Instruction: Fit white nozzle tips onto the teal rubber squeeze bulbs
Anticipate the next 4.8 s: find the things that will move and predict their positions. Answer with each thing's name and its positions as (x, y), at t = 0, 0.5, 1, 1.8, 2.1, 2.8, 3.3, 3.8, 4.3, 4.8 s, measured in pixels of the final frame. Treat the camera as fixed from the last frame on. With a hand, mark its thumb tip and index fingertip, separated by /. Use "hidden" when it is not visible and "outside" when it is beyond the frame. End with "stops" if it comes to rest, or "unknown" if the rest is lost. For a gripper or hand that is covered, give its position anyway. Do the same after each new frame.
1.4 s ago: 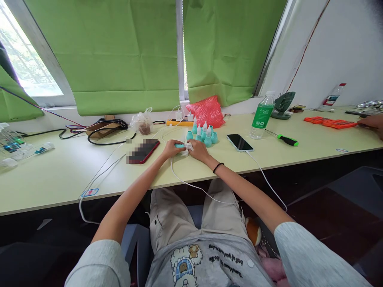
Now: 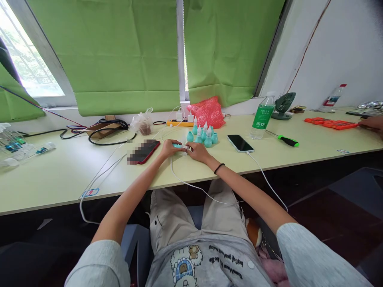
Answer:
teal rubber squeeze bulb: (178, 147) (177, 149) (179, 152) (186, 151) (186, 150) (177, 143) (181, 146) stops
white nozzle tip: (185, 147) (184, 149) (188, 151) (192, 151) (191, 149) (189, 145) (190, 145) (187, 144) (186, 145) (186, 148)
left hand: (185, 149)/(182, 145) (181, 141)/(178, 151) (183, 145)/(177, 153) (188, 142)/(188, 150) (185, 140)/(187, 147) (183, 142)/(182, 142) (186, 147)/(186, 145) (184, 144)/(184, 145) (185, 149)/(184, 145) (185, 150)/(185, 147)
right hand: (186, 150)/(186, 147) (184, 152)/(183, 148) (186, 155)/(187, 156) (190, 148)/(195, 155) (189, 144)/(194, 153) (192, 142)/(194, 139) (192, 148)/(192, 145) (190, 139)/(191, 140) (188, 145)/(188, 144) (187, 147)/(188, 148)

